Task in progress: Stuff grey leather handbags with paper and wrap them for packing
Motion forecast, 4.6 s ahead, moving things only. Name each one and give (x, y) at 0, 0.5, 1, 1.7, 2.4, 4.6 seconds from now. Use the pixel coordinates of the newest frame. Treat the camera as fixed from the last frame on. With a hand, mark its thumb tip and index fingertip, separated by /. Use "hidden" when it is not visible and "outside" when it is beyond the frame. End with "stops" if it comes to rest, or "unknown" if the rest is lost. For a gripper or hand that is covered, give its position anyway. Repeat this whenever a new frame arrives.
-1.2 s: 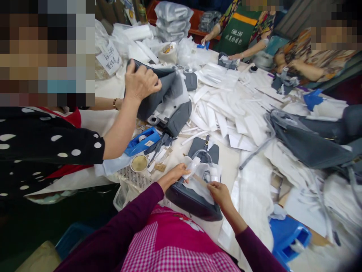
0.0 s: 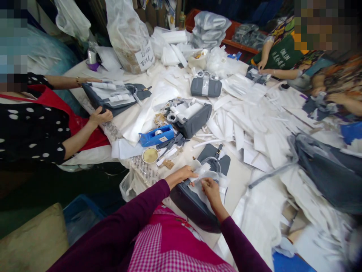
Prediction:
left hand: (201, 177)/(197, 179) (200, 178)/(198, 178) (197, 179)/(200, 176) (197, 177)/(196, 178) (196, 178)/(196, 178) (204, 176)/(199, 170)
right hand: (201, 182)/(202, 182) (205, 175)/(201, 177) (199, 170)/(197, 172) (196, 167)/(195, 169) (199, 175)/(197, 177) outside

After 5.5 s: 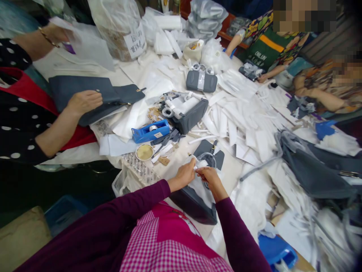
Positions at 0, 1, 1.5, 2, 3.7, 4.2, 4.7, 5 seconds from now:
grey leather handbag with flap: (198, 189) (197, 185) (197, 183) (197, 186) (231, 193) (200, 194) (205, 192) (212, 201)
left hand: (192, 172)/(196, 166) (192, 169)/(194, 169) (193, 170)/(196, 170) (191, 169)/(194, 165) (217, 186)/(220, 191) (176, 176)/(174, 180) (191, 172)/(188, 171) (234, 184)/(234, 173)
right hand: (197, 170)/(198, 173) (196, 171)/(199, 167) (194, 168)/(195, 168) (210, 177)/(212, 171) (229, 192)/(227, 179) (240, 204)/(238, 196) unknown

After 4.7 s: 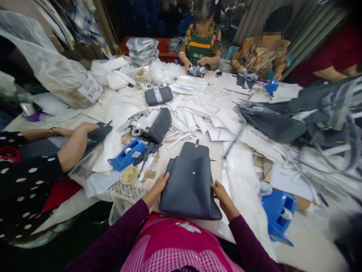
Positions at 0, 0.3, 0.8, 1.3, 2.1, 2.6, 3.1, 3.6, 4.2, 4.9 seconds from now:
grey leather handbag with flap: (189, 184) (194, 188) (204, 186) (199, 171) (195, 169) (198, 169) (198, 170) (201, 168) (199, 170) (193, 173)
left hand: (170, 173)/(170, 173) (202, 164)/(201, 156) (221, 170)/(210, 167) (215, 155)/(210, 155) (217, 163)/(221, 165) (212, 171)/(216, 168) (218, 169)/(221, 169) (213, 168)/(212, 164) (210, 166)/(212, 166) (210, 167)/(211, 168)

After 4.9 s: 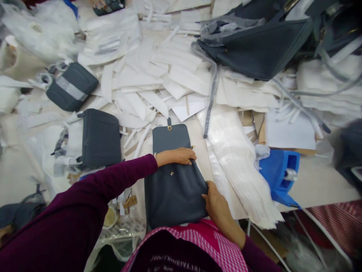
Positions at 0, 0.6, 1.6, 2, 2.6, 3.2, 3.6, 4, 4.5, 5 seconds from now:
left hand: (191, 164)/(193, 164) (189, 165)/(192, 165) (154, 190)/(155, 182) unknown
right hand: (207, 194)/(204, 189) (194, 178)/(195, 174) (179, 175)/(174, 166) (173, 174)/(172, 164) (163, 184)/(156, 172) (163, 174)/(160, 160) (159, 164)/(155, 155) (158, 164)/(151, 156) (155, 165)/(150, 157) (161, 170)/(150, 164)

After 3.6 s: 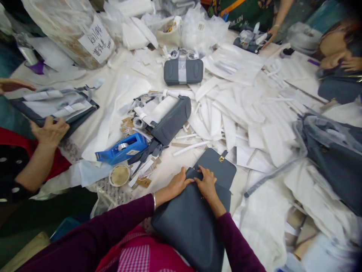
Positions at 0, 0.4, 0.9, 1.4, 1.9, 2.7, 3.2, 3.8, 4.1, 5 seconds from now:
left hand: (192, 180)/(188, 174) (190, 176)/(187, 174) (190, 175)/(187, 175) (192, 173)/(187, 173) (200, 185)/(202, 172) (197, 218)/(211, 207) (198, 219)/(212, 208) (201, 213)/(214, 202) stops
right hand: (197, 178)/(198, 167) (198, 178)/(197, 166) (195, 177)/(196, 165) (199, 187)/(195, 173) (198, 194)/(199, 181) (216, 229)/(218, 212) unknown

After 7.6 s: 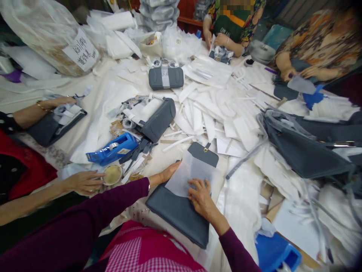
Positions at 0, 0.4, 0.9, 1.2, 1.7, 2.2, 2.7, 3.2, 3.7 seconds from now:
grey leather handbag with flap: (184, 196) (184, 196) (184, 196) (184, 196) (184, 196) (184, 196) (184, 196) (184, 196) (178, 180)
translucent tissue paper sheet: (190, 176) (190, 176) (190, 177) (190, 179) (191, 179) (189, 182) (189, 182) (186, 182) (186, 182)
right hand: (192, 196)/(188, 196) (186, 191)/(187, 190) (184, 184)/(186, 170) (183, 183)/(184, 170) (194, 177)/(195, 169) (195, 173)/(201, 171) (200, 174)/(200, 172) (201, 175)/(199, 173) (191, 145)/(187, 142)

